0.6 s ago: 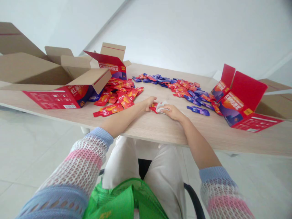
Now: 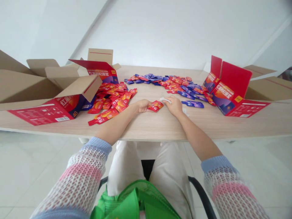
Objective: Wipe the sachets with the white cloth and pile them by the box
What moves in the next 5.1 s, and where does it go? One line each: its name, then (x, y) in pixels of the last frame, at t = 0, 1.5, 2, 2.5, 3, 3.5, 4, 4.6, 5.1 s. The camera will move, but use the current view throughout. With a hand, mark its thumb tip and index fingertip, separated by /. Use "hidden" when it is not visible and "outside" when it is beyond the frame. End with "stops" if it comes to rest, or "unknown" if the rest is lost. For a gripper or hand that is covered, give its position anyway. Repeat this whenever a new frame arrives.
white cloth: (165, 100) (169, 106) (164, 102) (172, 101) (169, 100) (167, 103) (165, 106) (161, 110) (166, 103)
red sachet: (155, 106) (156, 107) (156, 108) (157, 109) (157, 110) (158, 113) (158, 111) stops
right hand: (163, 101)/(163, 99) (164, 103)/(163, 101) (162, 104)/(162, 101) (170, 102)/(172, 101) (167, 101)/(168, 99) unknown

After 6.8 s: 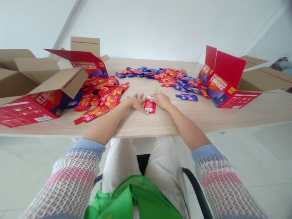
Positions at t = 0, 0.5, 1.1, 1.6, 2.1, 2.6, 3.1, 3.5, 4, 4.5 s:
white cloth: (152, 98) (152, 98) (150, 104) (160, 98) (151, 100) (152, 106) (151, 101) (158, 96) (155, 113) (162, 98)
right hand: (150, 100)/(149, 97) (153, 103)/(147, 101) (153, 109)/(148, 109) (162, 97)/(158, 97) (152, 104)/(147, 102) (154, 111)/(149, 112) (152, 103)/(148, 102) (159, 96)/(155, 94) (157, 112)/(151, 111) (163, 95)/(160, 94)

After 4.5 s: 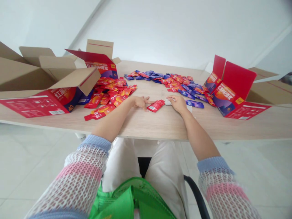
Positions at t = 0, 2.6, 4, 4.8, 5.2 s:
white cloth: (168, 102) (184, 101) (183, 93) (158, 106) (154, 107)
purple sachet: (195, 104) (197, 104) (153, 106) (151, 109) (149, 109)
left hand: (148, 114)/(154, 101) (142, 94)/(141, 94) (151, 102)/(151, 97) (151, 114)/(157, 105) (149, 116)/(157, 105)
right hand: (169, 99)/(167, 98) (180, 101)/(187, 96) (190, 88)/(189, 88) (157, 110)/(158, 105) (153, 114)/(150, 109)

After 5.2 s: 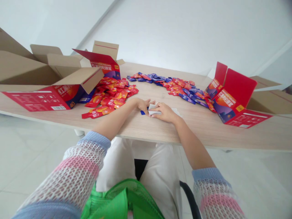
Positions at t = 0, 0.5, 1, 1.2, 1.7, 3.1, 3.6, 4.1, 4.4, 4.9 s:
white cloth: (154, 109) (169, 110) (168, 111) (161, 118) (172, 116) (162, 107) (168, 106) (160, 106) (154, 107) (164, 104)
purple sachet: (149, 111) (155, 112) (155, 113) (150, 114) (156, 112) (155, 112) (155, 107) (155, 109) (151, 113) (155, 110)
right hand: (152, 116)/(150, 111) (163, 108)/(164, 108) (161, 101)/(161, 103) (151, 114)/(153, 113) (165, 103)/(168, 105) (162, 109)/(163, 105) (168, 107)/(169, 104) unknown

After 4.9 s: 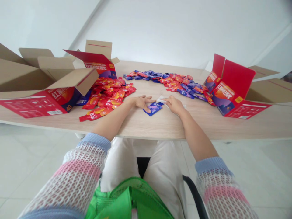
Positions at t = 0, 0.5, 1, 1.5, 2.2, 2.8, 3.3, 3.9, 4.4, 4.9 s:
white cloth: (162, 100) (154, 103) (164, 99) (157, 102) (169, 98) (157, 102) (167, 98) (159, 101) (167, 100) (157, 100)
right hand: (165, 102)/(162, 98) (156, 108)/(152, 103) (165, 102)/(163, 99) (159, 106)/(155, 102) (170, 99)/(168, 97) (159, 107)/(155, 104) (170, 101)/(166, 99) (161, 105)/(157, 103) (167, 100)/(165, 95) (159, 105)/(156, 101)

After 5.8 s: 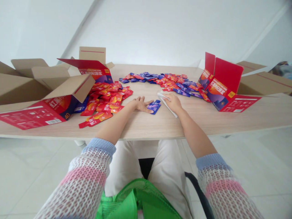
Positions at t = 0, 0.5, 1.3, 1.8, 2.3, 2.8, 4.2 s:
white cloth: (165, 102) (162, 100) (161, 98) (153, 105) (162, 100) (152, 106) (167, 103)
purple sachet: (154, 106) (154, 107) (153, 105) (152, 110) (153, 108) (150, 111) (104, 81)
left hand: (152, 114)/(152, 100) (150, 114)/(151, 101) (150, 114)/(150, 101) (150, 114)/(150, 102) (148, 115)/(151, 100) (146, 115)/(149, 102) (121, 85)/(123, 81)
right hand: (163, 99)/(161, 95) (162, 102)/(160, 99) (160, 102)/(158, 99) (155, 107)/(153, 104) (162, 102)/(162, 99) (154, 108)/(151, 104) (165, 102)/(166, 100)

